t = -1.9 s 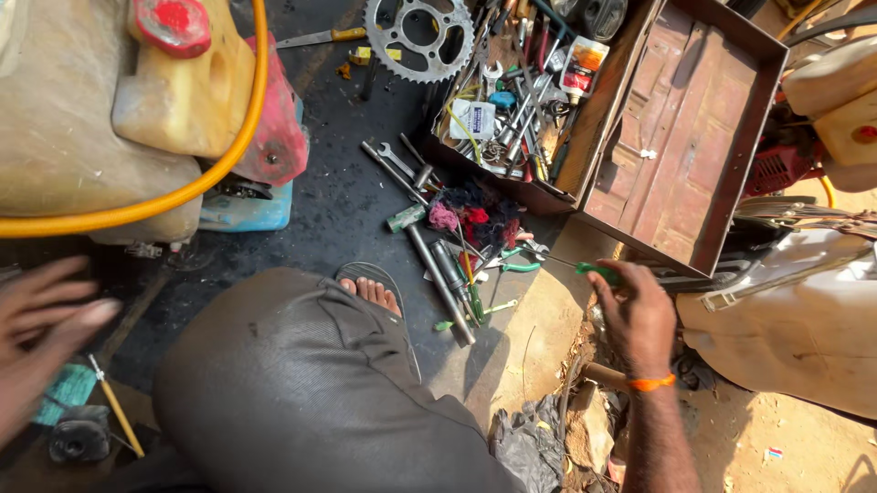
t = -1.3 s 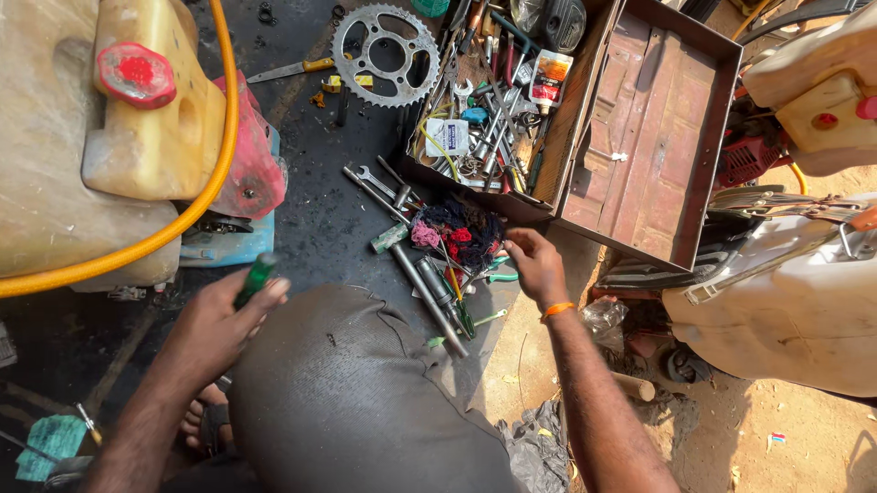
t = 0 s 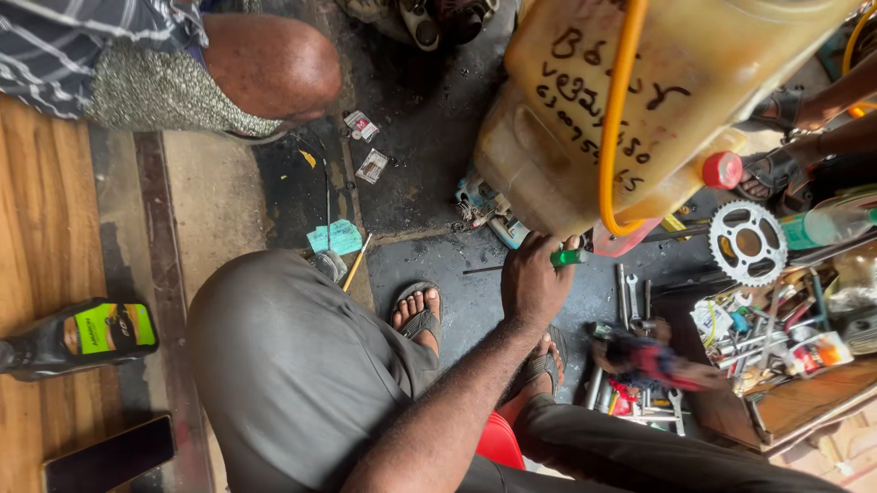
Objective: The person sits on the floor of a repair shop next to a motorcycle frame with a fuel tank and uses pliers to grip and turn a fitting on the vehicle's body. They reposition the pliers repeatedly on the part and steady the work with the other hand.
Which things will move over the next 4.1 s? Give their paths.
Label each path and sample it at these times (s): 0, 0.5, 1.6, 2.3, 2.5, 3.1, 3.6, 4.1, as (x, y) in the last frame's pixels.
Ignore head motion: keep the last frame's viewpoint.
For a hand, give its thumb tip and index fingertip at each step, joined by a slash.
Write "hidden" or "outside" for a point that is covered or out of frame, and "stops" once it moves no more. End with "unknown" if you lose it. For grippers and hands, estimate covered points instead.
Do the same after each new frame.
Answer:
green-handled screwdriver: (555, 257) (522, 215) (522, 215) (524, 210) (527, 210) (518, 223) (554, 199) (553, 204)
pink-handled pliers: (655, 360) (657, 340) (608, 357) (599, 354) (631, 310) (651, 264) (619, 300) (614, 314)
left hand: (576, 239)/(559, 251) (540, 188)/(523, 195) (557, 180)/(526, 207) (546, 172)/(530, 199) (532, 173)/(531, 185) (527, 192)/(520, 203) (576, 190)/(545, 185) (582, 166)/(554, 202)
right hand: (620, 337)/(614, 315) (642, 383)/(640, 366) (600, 399)/(606, 386) (593, 396)/(601, 376) (621, 350)/(636, 324) (616, 312)/(642, 276) (593, 324)/(608, 304) (592, 346)/(607, 318)

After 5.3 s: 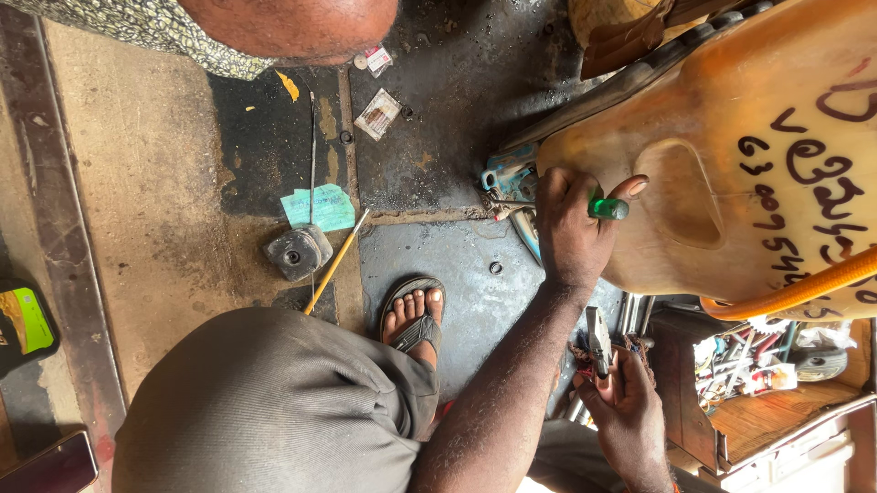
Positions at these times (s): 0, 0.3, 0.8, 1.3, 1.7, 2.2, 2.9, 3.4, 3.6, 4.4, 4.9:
green-handled screwdriver: (596, 207) (594, 206) (589, 237) (582, 239) (588, 250) (557, 250) (532, 205) (526, 201) (530, 192) (537, 195) (525, 199)
pink-handled pliers: (600, 353) (607, 351) (632, 263) (665, 274) (716, 352) (539, 304) (518, 268) (518, 252) (516, 253) (516, 275) (576, 323)
left hand: (644, 183)/(594, 204) (640, 180)/(592, 198) (609, 189)/(590, 209) (602, 202)/(590, 204) (606, 208)/(582, 222) (424, 172)/(431, 190) (480, 190)/(487, 206) (478, 199)/(485, 213) (487, 195)/(484, 207) (482, 179)/(482, 207) (497, 177)/(497, 203)
right hand: (581, 380)/(596, 359) (587, 380)/(602, 359) (601, 310)/(634, 292) (623, 315)/(639, 296) (665, 369)/(692, 321) (535, 326)/(526, 327) (521, 275)/(513, 256) (507, 255)/(497, 261) (504, 254)/(497, 266) (522, 283)/(498, 289) (568, 348)/(568, 336)

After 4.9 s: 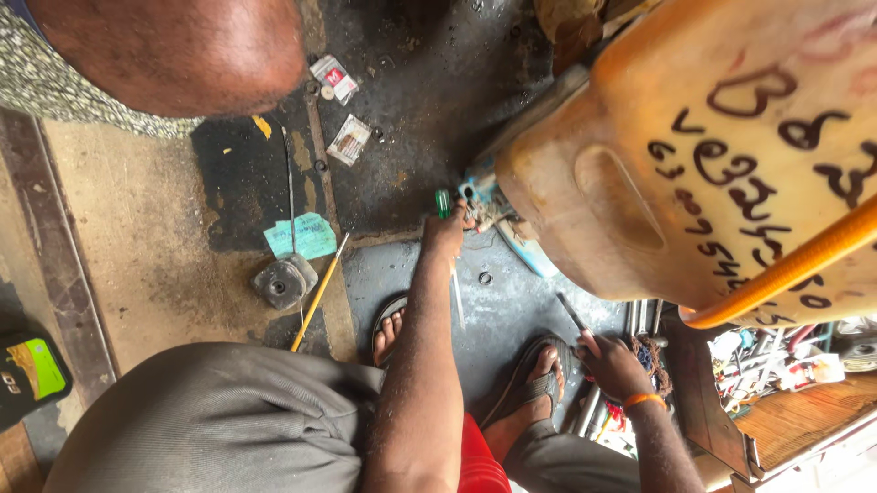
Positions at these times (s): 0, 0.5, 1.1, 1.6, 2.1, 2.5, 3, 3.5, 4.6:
green-handled screwdriver: (445, 216) (428, 221) (461, 280) stops
pink-handled pliers: (577, 323) (572, 318) (568, 339) (565, 357) stops
yellow sprayer tank with blue frame: (692, 171) (692, 171) (821, 186) outside outside outside outside (733, 246) outside
orange hose with spray wand: (788, 271) (788, 271) (788, 271) (788, 271) (788, 271) (788, 271) outside outside hidden
left hand: (472, 184)/(477, 210) (432, 191)/(411, 202) (427, 164)/(397, 162) (662, 210)/(601, 109) (741, 236)/(594, 185) (718, 191)/(584, 145) outside outside (644, 122)/(569, 85)
right hand: (574, 350)/(574, 337) (567, 350)/(578, 326) (562, 260)/(560, 248) (584, 266)/(569, 253) (694, 320)/(657, 288) (686, 296)/(649, 266) (670, 315)/(629, 278) (673, 337)/(632, 295) (783, 461)/(770, 427)

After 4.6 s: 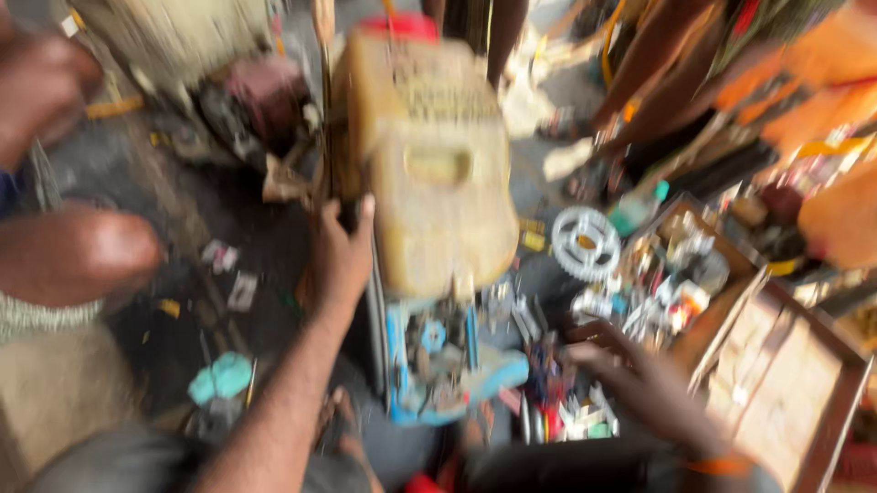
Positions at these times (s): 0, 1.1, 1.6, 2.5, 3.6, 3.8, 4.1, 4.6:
pink-handled pliers: (510, 401) hidden hidden (458, 454) (460, 439) (463, 439) (484, 450) (476, 460)
yellow sprayer tank with blue frame: (436, 219) (432, 273) stops
left hand: (371, 200)/(336, 199) (202, 440)/(226, 422) (177, 348)/(192, 327) (486, 451)/(476, 450) (453, 440)/(445, 458) (450, 444)/(441, 461) (463, 449)/(449, 470) (452, 450)/(440, 469)
right hand: (580, 359)/(580, 345) (632, 436)/(624, 393) (668, 466)/(670, 421) outside/(457, 467) outside/(476, 433) outside/(431, 449) outside/(456, 469) outside/(445, 491)

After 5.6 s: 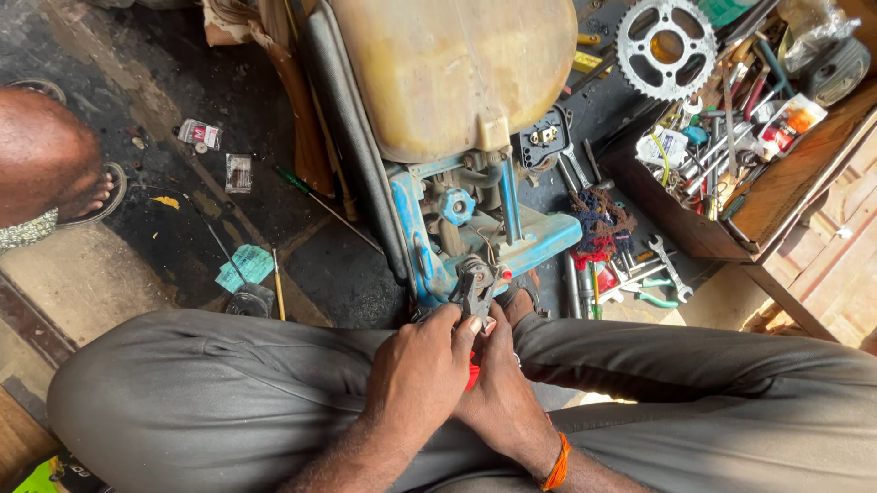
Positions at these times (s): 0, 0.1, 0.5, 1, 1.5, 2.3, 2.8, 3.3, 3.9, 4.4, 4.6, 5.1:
pink-handled pliers: (474, 308) (469, 332) (469, 339) (496, 319) (573, 336) (635, 287) (500, 330) (666, 314) (702, 287) (508, 332) (566, 285) (541, 321)
left hand: (477, 321)/(459, 332) (466, 304)/(447, 305) (456, 298)/(482, 241) (465, 298)/(486, 238) (467, 301)/(477, 241) (461, 308)/(447, 246) (454, 314)/(445, 238) (454, 309)/(444, 226) (457, 312)/(444, 221) (404, 248)/(421, 235) (441, 227)/(448, 197) (432, 298)/(427, 230)
right hand: (425, 384)/(482, 302) (427, 379)/(478, 314) (437, 360)/(474, 305) (477, 337)/(516, 320) (566, 354)/(542, 316) (577, 337)/(574, 324) (523, 385)/(527, 346) (538, 382)/(538, 341) (596, 348)/(614, 326) (553, 334)/(555, 307) (567, 326)/(557, 309) (523, 370)/(536, 348)

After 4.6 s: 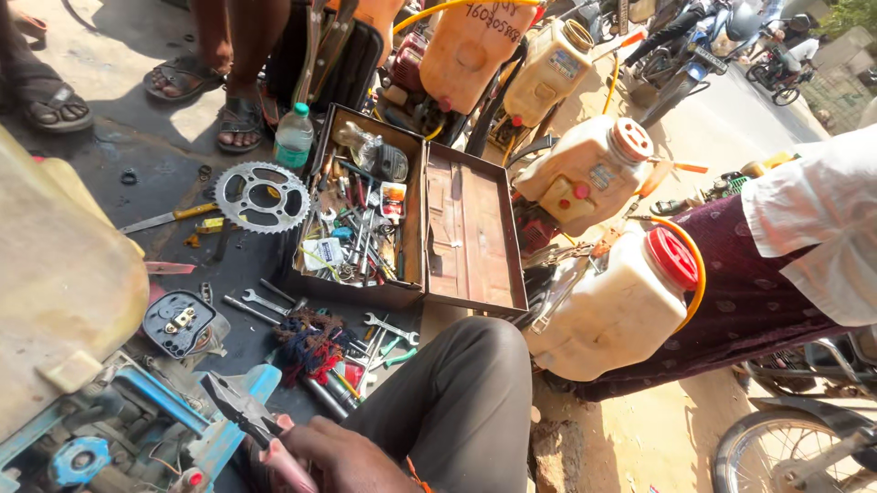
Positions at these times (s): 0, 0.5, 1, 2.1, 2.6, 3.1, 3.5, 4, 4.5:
pink-handled pliers: (263, 435) (282, 475) (286, 474) (284, 452) (283, 479) (277, 490) outside outside outside
small round metal fitting: outside outside outside outside (206, 478) outside outside stops
left hand: (132, 469)/(124, 430) outside outside outside outside outside outside outside outside
right hand: (281, 470)/(273, 460) outside outside outside/(288, 488) outside outside outside outside outside

